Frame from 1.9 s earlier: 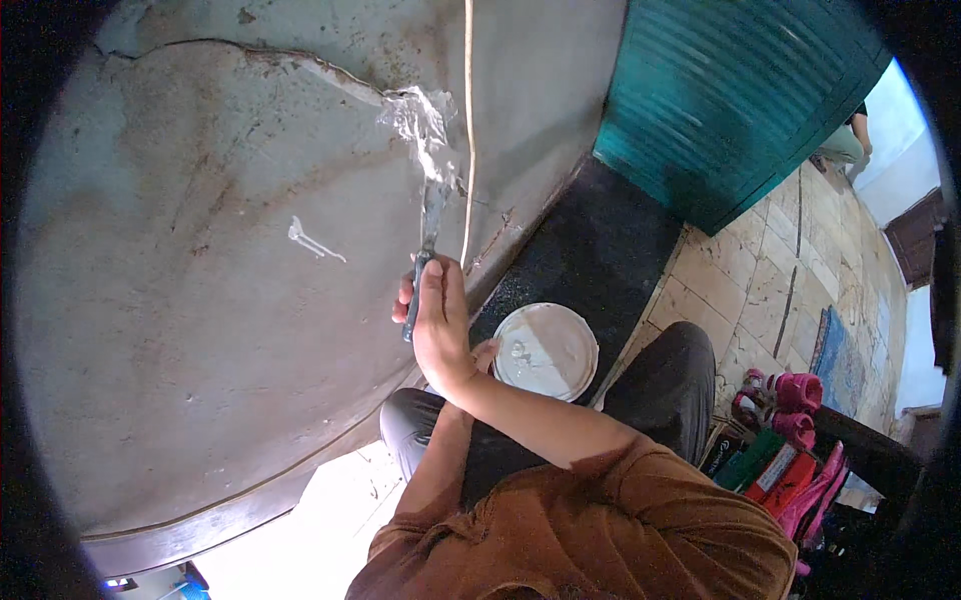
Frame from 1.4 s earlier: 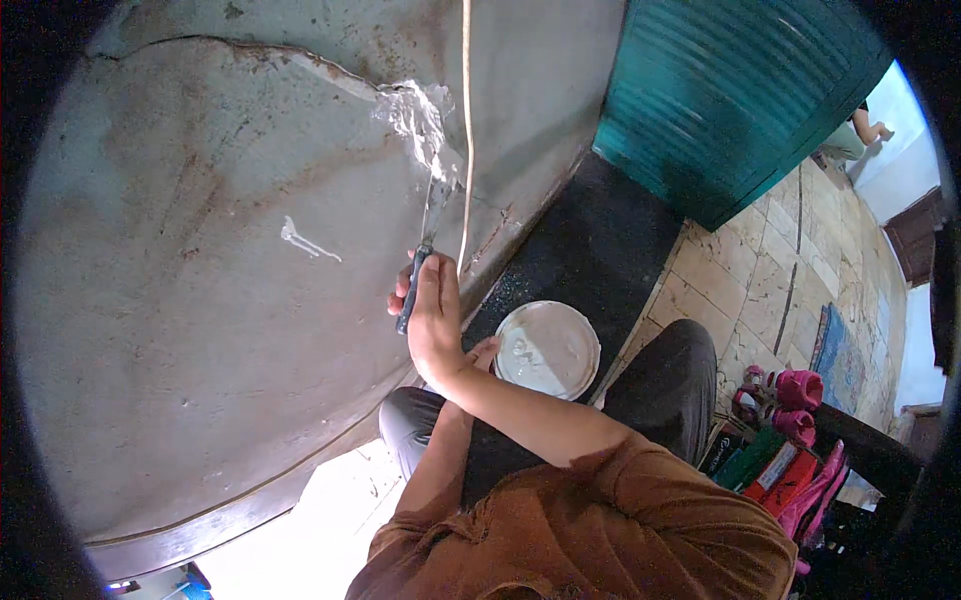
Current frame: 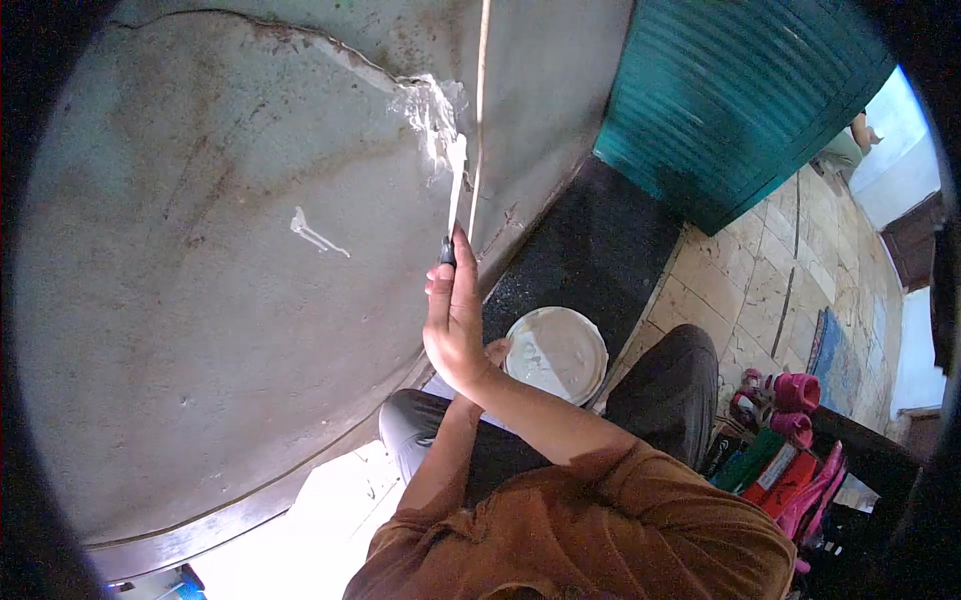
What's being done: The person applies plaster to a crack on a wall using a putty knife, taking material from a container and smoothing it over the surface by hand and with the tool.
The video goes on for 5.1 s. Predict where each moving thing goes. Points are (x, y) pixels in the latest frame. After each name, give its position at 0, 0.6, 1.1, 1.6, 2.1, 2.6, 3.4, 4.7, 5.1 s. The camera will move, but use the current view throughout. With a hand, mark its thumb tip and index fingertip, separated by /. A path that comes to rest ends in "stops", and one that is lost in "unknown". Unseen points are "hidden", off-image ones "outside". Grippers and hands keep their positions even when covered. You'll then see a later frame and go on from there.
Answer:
putty knife with black handle: (452, 219) (453, 210) (442, 200) (458, 222) (446, 221) (433, 226) (428, 237) (478, 147) (489, 192)
right hand: (440, 273)/(454, 232) (437, 258)/(456, 218) (430, 253)/(451, 211) (433, 272)/(456, 233) (426, 277)/(448, 236) (420, 285)/(442, 239) (410, 296)/(430, 245) (503, 204)/(497, 158) (514, 240)/(507, 197)

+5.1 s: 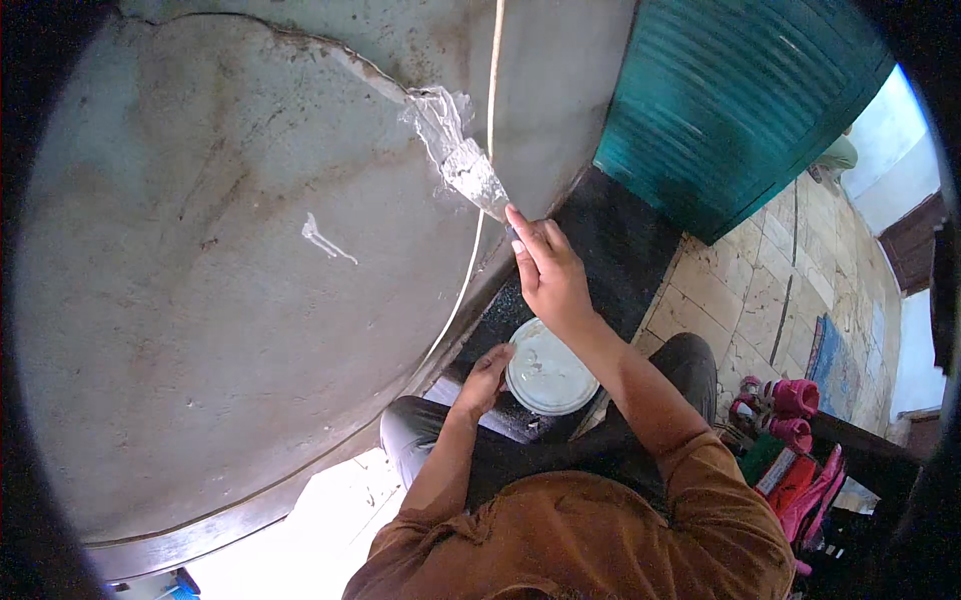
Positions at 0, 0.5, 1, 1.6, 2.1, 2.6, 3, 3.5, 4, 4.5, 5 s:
putty knife with black handle: (494, 201) (508, 210) (493, 219) (497, 241) (480, 163) (437, 171) (439, 162) (450, 164) (447, 188) (453, 197) (460, 209)
round white plaster container: (551, 366) (554, 366) (551, 370) (548, 372) (560, 360) (561, 351) stops
right hand: (518, 248)/(511, 206) (538, 255)/(528, 213) (516, 264)/(510, 223) (519, 285)/(514, 245) (480, 230)/(486, 180) (425, 237)/(443, 182) (426, 223)/(450, 169) (433, 224)/(455, 172) (432, 250)/(452, 201) (446, 253)/(462, 208) (450, 266)/(466, 217)

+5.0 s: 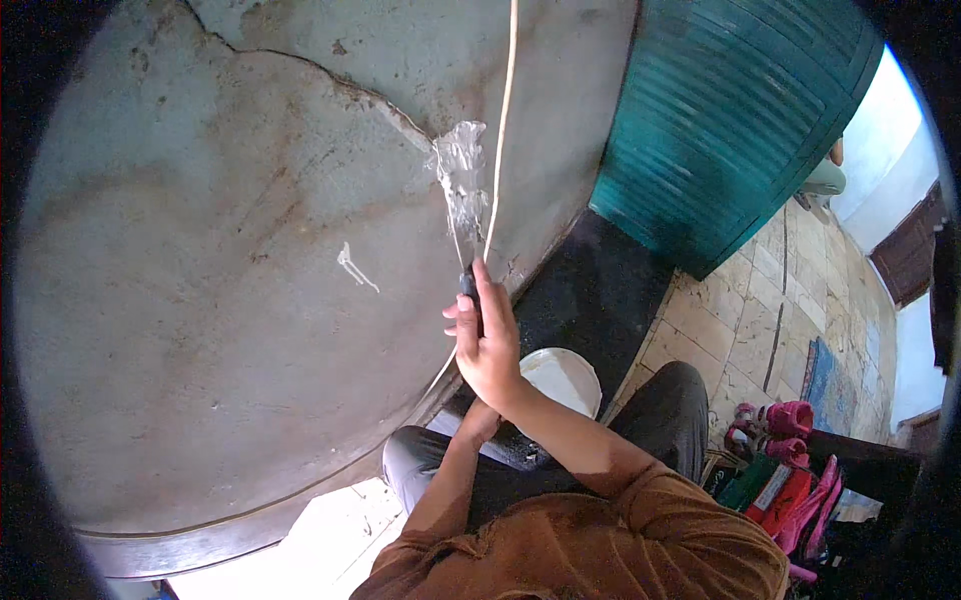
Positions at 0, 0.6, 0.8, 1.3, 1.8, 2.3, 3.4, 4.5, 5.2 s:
putty knife with black handle: (468, 249) (479, 250) (480, 221) (470, 246) (467, 245) (471, 260) (619, 362) (592, 355) (593, 334)
round white plaster container: (560, 384) (571, 388) (545, 411) (564, 387) (559, 389) (561, 390) (557, 379) (553, 376) (542, 370)
left hand: (513, 387)/(520, 380) (511, 381)/(521, 376) (512, 383)/(522, 378) (513, 384)/(520, 378) (508, 385)/(517, 386) (512, 386)/(517, 382) (511, 367)/(523, 368) (506, 364)/(519, 365) (491, 362)/(505, 360)
right hand: (459, 299)/(474, 256) (485, 298)/(494, 255) (489, 275)/(498, 234) (471, 300)/(484, 252) (476, 300)/(485, 255) (476, 312)/(482, 274) (638, 364)/(638, 373) (608, 352)/(608, 350) (606, 325)/(603, 321)

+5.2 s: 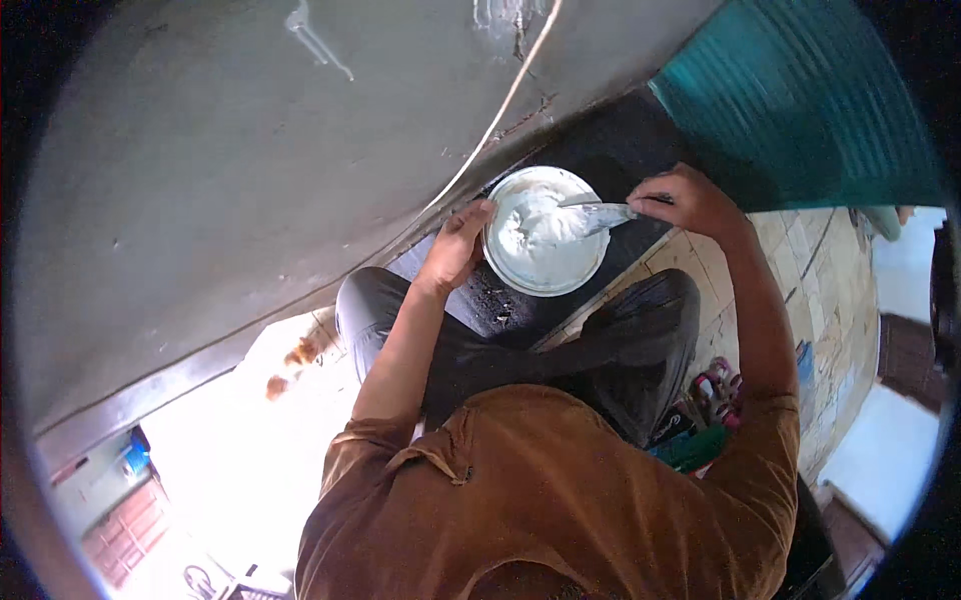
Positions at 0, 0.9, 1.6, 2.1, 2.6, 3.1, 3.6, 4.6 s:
putty knife with black handle: (617, 213) (622, 207) (627, 199) (603, 202) (611, 186) (588, 174) (590, 177) (611, 213)
round white plaster container: (545, 231) (563, 212) (556, 218) (554, 207) (558, 207) (562, 213) (562, 207) (558, 196)
right hand: (636, 209)/(633, 203) (648, 198)/(653, 194) (638, 196)/(648, 182) (623, 197)/(634, 186) (633, 177)/(647, 165) (602, 155)/(612, 132) (608, 165)/(618, 146) (637, 215)/(641, 214)

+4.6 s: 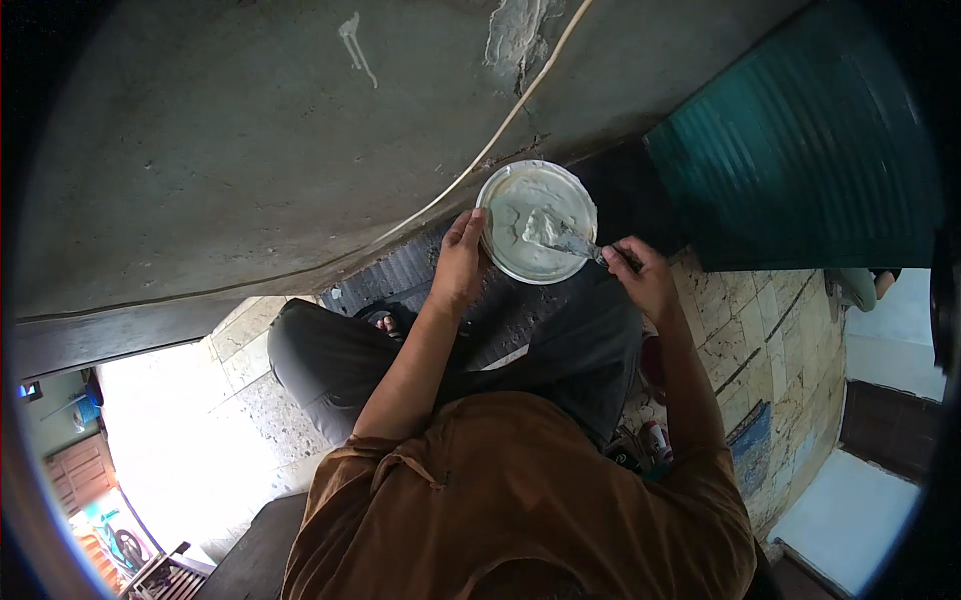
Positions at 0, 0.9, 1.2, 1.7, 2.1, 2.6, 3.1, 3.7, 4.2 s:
putty knife with black handle: (583, 247) (583, 233) (576, 243) (558, 216) (576, 219) (573, 242) (553, 250) (570, 242) (580, 231)
round white plaster container: (536, 222) (550, 231) (547, 239) (541, 248) (533, 237) (514, 263) (505, 273) (594, 255) (594, 255)
white electrical cable: (526, 96) (526, 96) (526, 96) (526, 96) (526, 96) (526, 96) (526, 96) (543, 95) (556, 87)
left hand: (478, 211)/(494, 209) (468, 215)/(483, 212) (455, 223)/(471, 218) (449, 230)/(466, 223) (461, 227)/(476, 224) (470, 258)/(477, 258) (476, 271)/(481, 274) (496, 166)/(476, 156) (508, 136)/(495, 126)
right hand: (606, 252)/(610, 253) (609, 257)/(605, 254) (600, 265)/(595, 263) (576, 245)/(572, 247) (594, 246)/(587, 245) (584, 264)/(581, 260) (572, 277)/(571, 273) (583, 268)/(580, 262) (591, 256)/(588, 251)

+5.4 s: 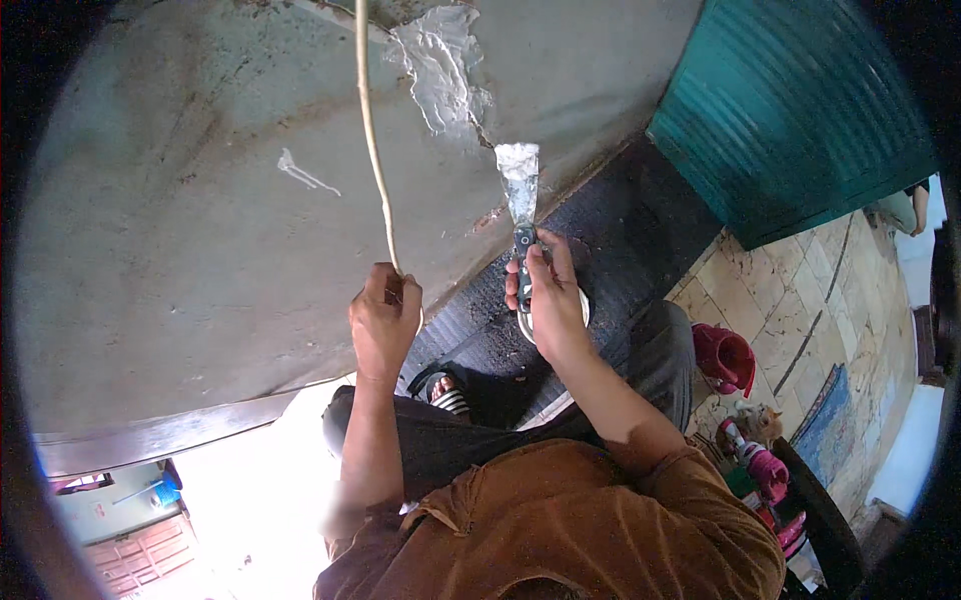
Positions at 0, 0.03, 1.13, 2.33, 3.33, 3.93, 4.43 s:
putty knife with black handle: (522, 222) (520, 222) (459, 202) (459, 212) (474, 214) (449, 193) (451, 189)
white electrical cable: (377, 168) (378, 168) (367, 177) (351, 171) stops
left hand: (407, 278)/(398, 285) (407, 280)/(398, 286) (390, 285)/(380, 292) (377, 287)/(370, 291) stops
right hand: (530, 248)/(523, 235) (529, 247)/(521, 235) (432, 244)/(455, 214) (423, 255)/(453, 222) (481, 223)/(452, 224) (451, 199)/(428, 206) (453, 196)/(433, 209)

